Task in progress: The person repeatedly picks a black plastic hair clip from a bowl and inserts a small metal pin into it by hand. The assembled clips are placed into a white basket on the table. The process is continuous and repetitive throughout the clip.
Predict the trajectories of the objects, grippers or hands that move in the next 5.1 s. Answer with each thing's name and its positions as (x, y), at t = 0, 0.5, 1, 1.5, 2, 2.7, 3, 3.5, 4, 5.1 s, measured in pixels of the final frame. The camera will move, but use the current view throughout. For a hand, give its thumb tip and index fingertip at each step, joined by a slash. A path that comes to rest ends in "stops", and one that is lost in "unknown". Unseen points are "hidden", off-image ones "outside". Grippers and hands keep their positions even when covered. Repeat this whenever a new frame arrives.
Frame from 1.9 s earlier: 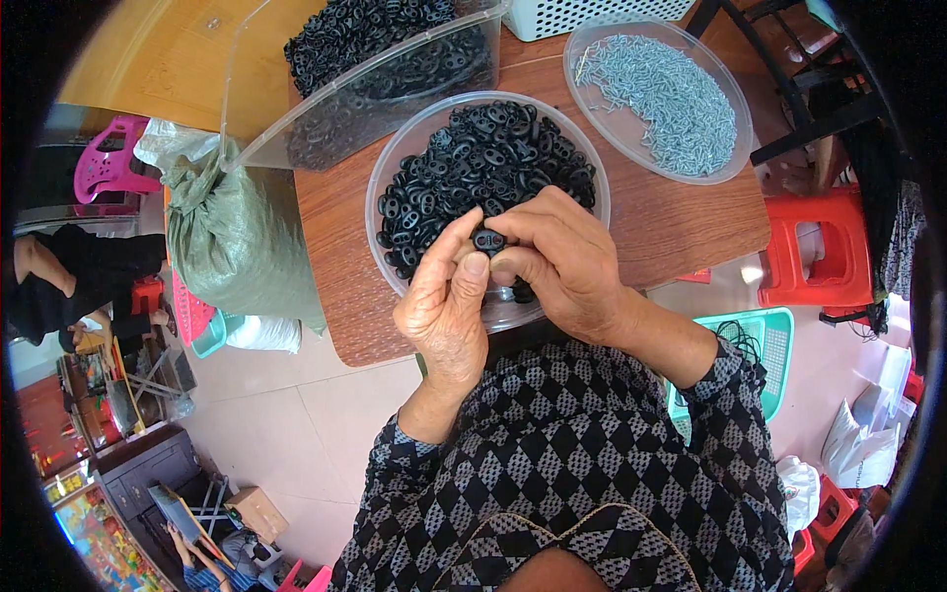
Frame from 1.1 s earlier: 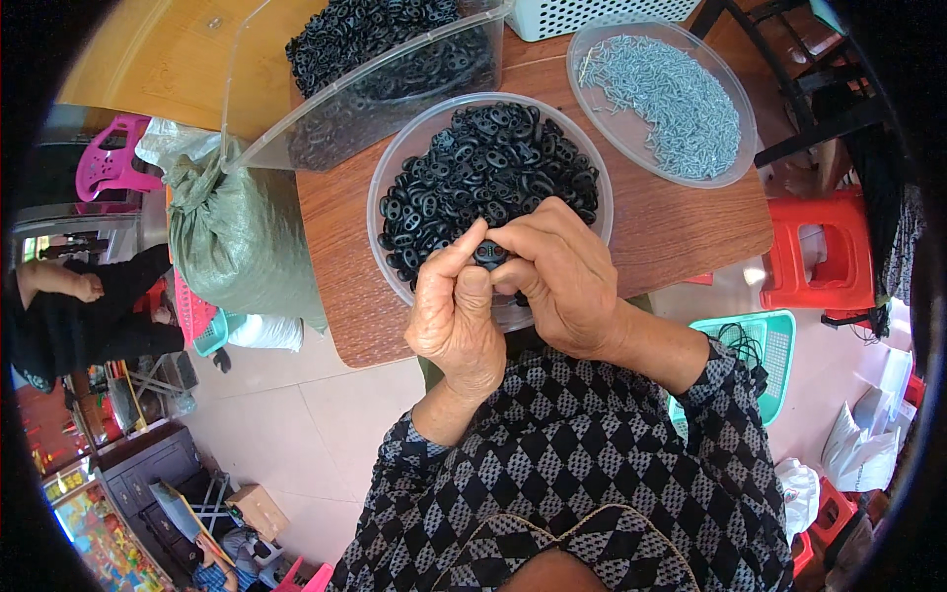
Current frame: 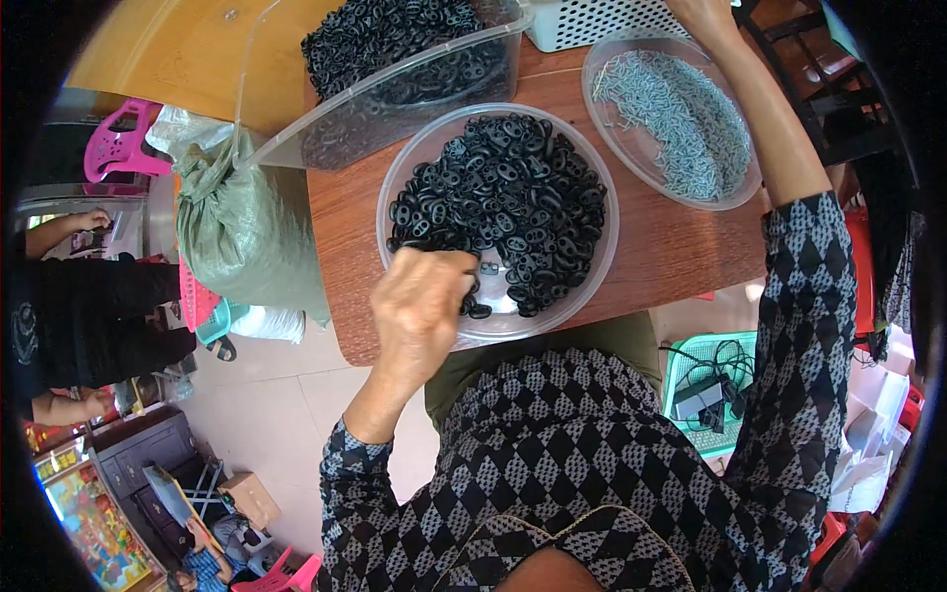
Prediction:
black plastic clip: hidden hidden hidden (489, 263) (472, 258) (479, 267) (479, 264) (476, 266) (479, 273) (425, 244)
small metal pin: hidden hidden hidden hidden hidden hidden hidden (497, 262) (488, 271) (434, 247)
left hand: (461, 278)/(466, 264) (484, 277)/(490, 271) (487, 278)/(481, 251) (482, 268)/(482, 258) (462, 253)/(466, 250) (480, 266)/(479, 256) (480, 263)/(481, 251) (478, 270)/(477, 253) (481, 278)/(479, 263) (425, 247)/(424, 233)
right hand: outside (638, 60)/(636, 50) (508, 271)/(512, 276) (505, 270)/(511, 277) (624, 141)/(623, 132) (627, 129)/(627, 129) (629, 123)/(636, 122) (515, 261)/(506, 251) (499, 272)/(493, 257) (457, 235)/(453, 222)

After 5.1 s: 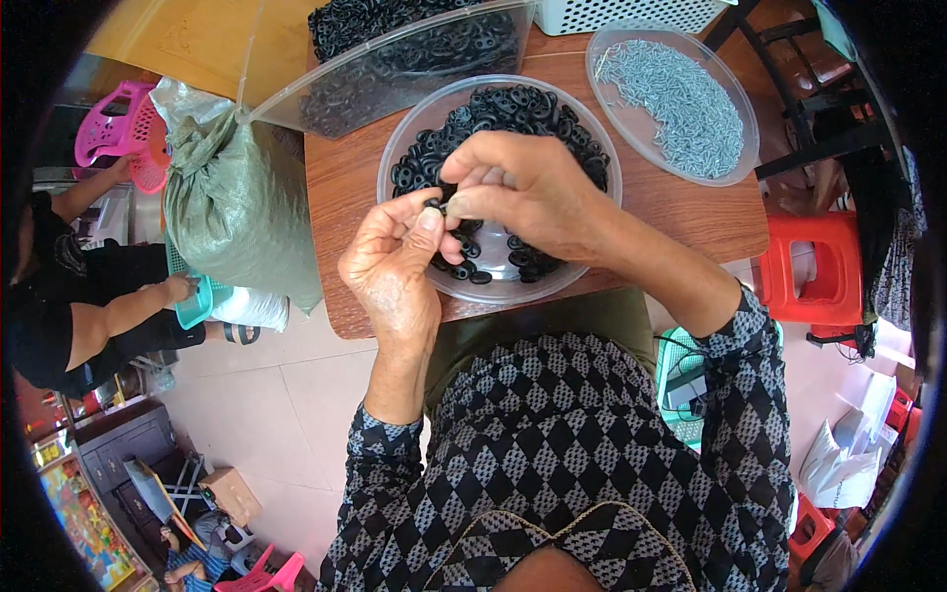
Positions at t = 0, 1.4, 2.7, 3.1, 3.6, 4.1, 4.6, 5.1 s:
black plastic clip: (434, 206) (455, 219) (467, 221) (462, 219) (467, 217) (470, 220) (486, 224) (485, 222)
small metal pin: (444, 209) (464, 213) (470, 212) (468, 210) (470, 207) (470, 210) hidden hidden
left hand: (434, 209)/(434, 196) (452, 222)/(452, 208) (460, 223)/(462, 212) (456, 220)/(458, 213) (470, 221)/(465, 208) (460, 221)/(465, 211) (472, 226)/(454, 198) (479, 231)/(457, 199)
right hand: (469, 197)/(465, 185) (501, 203)/(497, 212) (496, 208)/(493, 196) (509, 222)/(509, 203) (501, 238)/(510, 224) (513, 199)/(505, 186) (503, 196)/(494, 191) (497, 205)/(490, 197)

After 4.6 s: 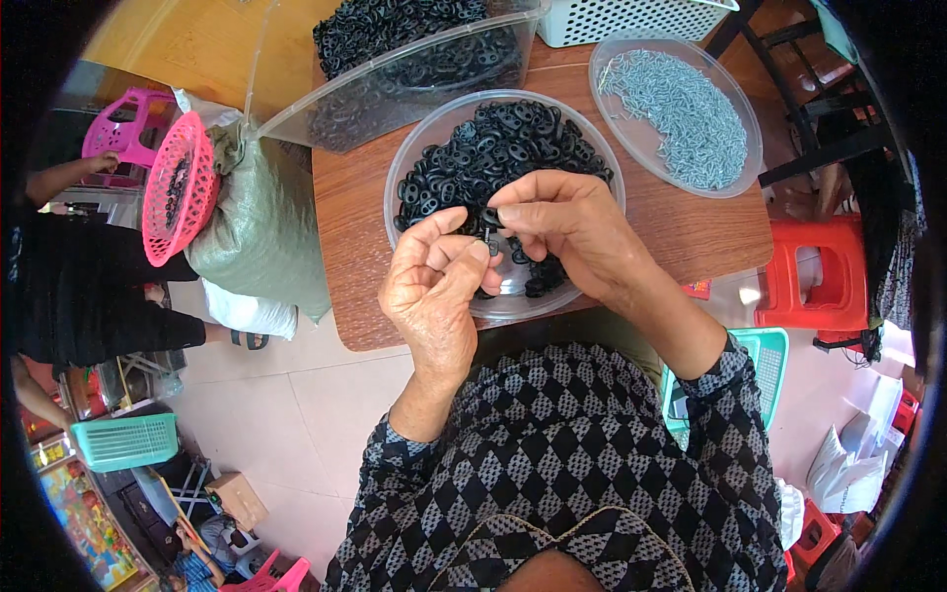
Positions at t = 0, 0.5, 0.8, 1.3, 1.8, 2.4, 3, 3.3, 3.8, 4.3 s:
black oval clip shell: (491, 218) (488, 226) (489, 228) (488, 230) (489, 231) (490, 240) (491, 242) (487, 242) (492, 238) (496, 232)
left hand: (477, 243)/(460, 215) (484, 247)/(462, 216) (483, 248)/(461, 217) (485, 241)/(468, 214) (484, 245)/(476, 211) (483, 257)/(469, 222) (483, 259)/(466, 231) (479, 256)/(467, 227) (486, 251)/(478, 223) (487, 249)/(476, 219)
right hand: (508, 213)/(498, 208) (501, 222)/(494, 214) (501, 226)/(495, 215) (506, 228)/(497, 226) (504, 227)/(498, 228) (506, 261)/(501, 226) (503, 262)/(502, 224) (502, 260)/(499, 222) (500, 258)/(502, 220) (502, 255)/(508, 213)

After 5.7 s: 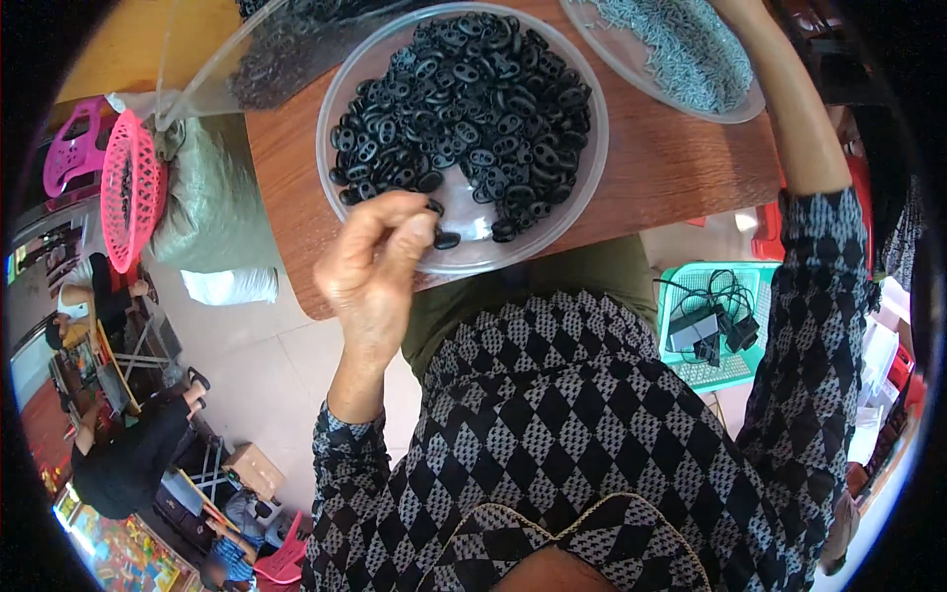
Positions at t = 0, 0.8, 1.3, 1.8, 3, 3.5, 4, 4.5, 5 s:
black plastic clip: hidden hidden (480, 136) (476, 145) (489, 168) (473, 176) (477, 172) (460, 156) (452, 160)
left hand: (421, 219)/(415, 205) (491, 156)/(491, 135) (478, 131)/(479, 137) (471, 139)/(468, 137) (490, 165)/(489, 154) (471, 171)/(471, 167) (475, 170)/(476, 164) (453, 150)/(461, 147) (443, 157)/(454, 150)
right hand: outside (603, 40)/(589, 26) (517, 129)/(496, 106) (495, 151)/(484, 131) (597, 62)/(591, 48) (613, 20)/(621, 23) (611, 11)/(618, 15) (586, 67)/(590, 62) (481, 154)/(474, 145)

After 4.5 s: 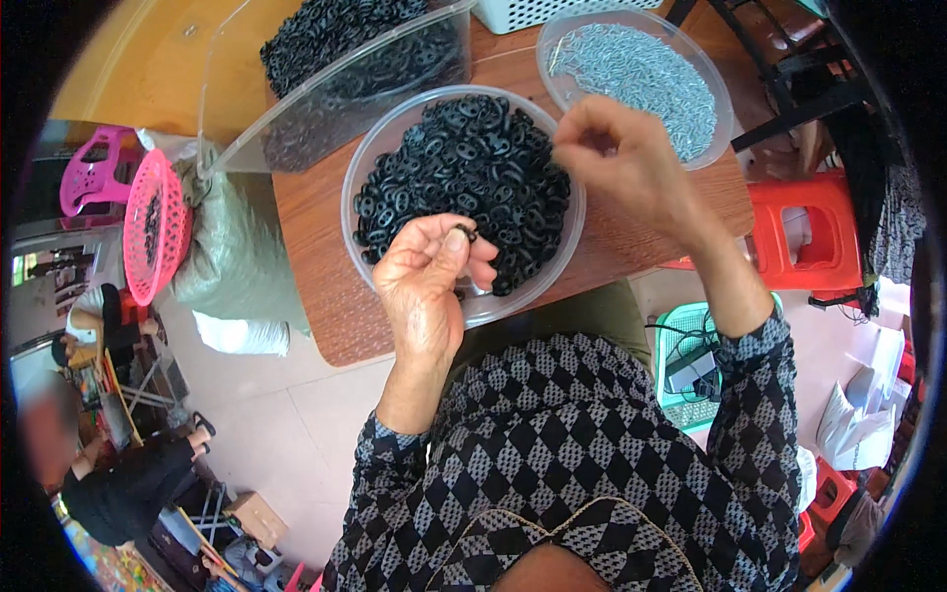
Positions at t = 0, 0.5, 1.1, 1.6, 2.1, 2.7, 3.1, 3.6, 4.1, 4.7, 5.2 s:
black plastic clip: (465, 232) (459, 237) (461, 245) (459, 246) (458, 248) (457, 242) (455, 240) (446, 238) (443, 239) (445, 238) (438, 234)
small metal pin: hidden (469, 232) (471, 240) (469, 244) (466, 245) (467, 240) (463, 237) (456, 234) (454, 238) (453, 232) (449, 231)
left hand: (459, 229)/(465, 225) (453, 235)/(460, 228) (460, 245)/(466, 237) (457, 245)/(463, 238) (456, 247)/(464, 243) (456, 241)/(460, 232) (459, 241)/(460, 233) (445, 238)/(450, 228) (442, 240)/(448, 232) (447, 239)/(451, 229) (439, 237)/(443, 226)
right hand: (560, 154)/(563, 149) (481, 232)/(476, 225) (478, 241)/(478, 229) (475, 244)/(478, 233) (477, 245)/(475, 236) (473, 239)/(469, 220) (474, 238)/(469, 225) (465, 232)/(461, 213) (465, 237)/(460, 215) stops

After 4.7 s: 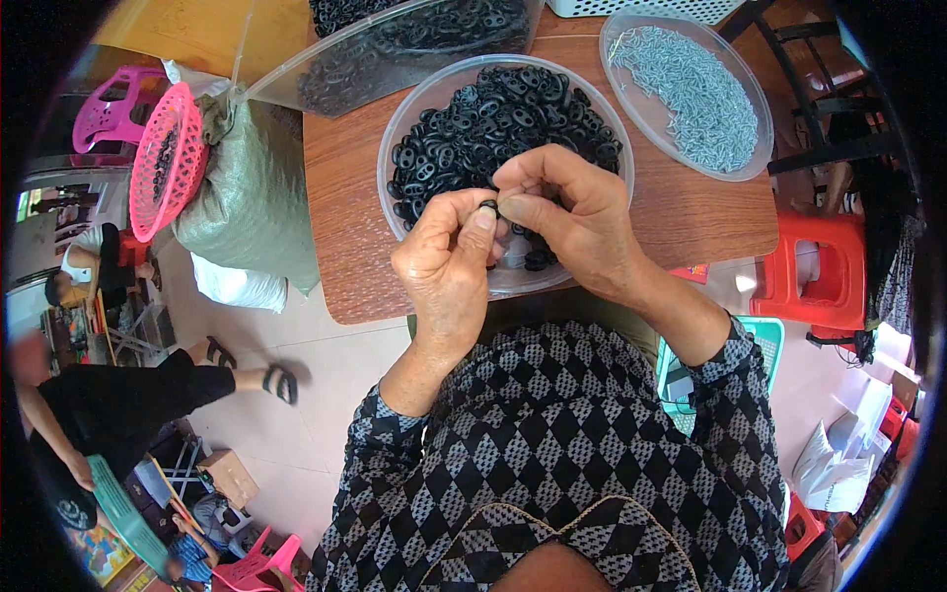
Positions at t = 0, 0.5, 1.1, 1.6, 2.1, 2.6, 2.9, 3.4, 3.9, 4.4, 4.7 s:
left hand: (491, 209)/(495, 199) (483, 205)/(488, 195) (485, 198)/(482, 189) (478, 201)/(476, 188) (478, 204)/(480, 190) (483, 207)/(482, 191) (482, 208)/(480, 193) (486, 209)/(487, 194) (478, 199)/(480, 184) (482, 206)/(488, 196) (486, 207)/(489, 195)
right hand: (509, 206)/(506, 184) (509, 207)/(502, 190) (508, 202)/(509, 197) (509, 211)/(510, 210) (511, 205)/(506, 204) (509, 209)/(505, 206) (509, 208)/(507, 205) (510, 202)/(509, 204) (508, 193)/(505, 198) (510, 209)/(513, 210) (510, 208)/(516, 213)

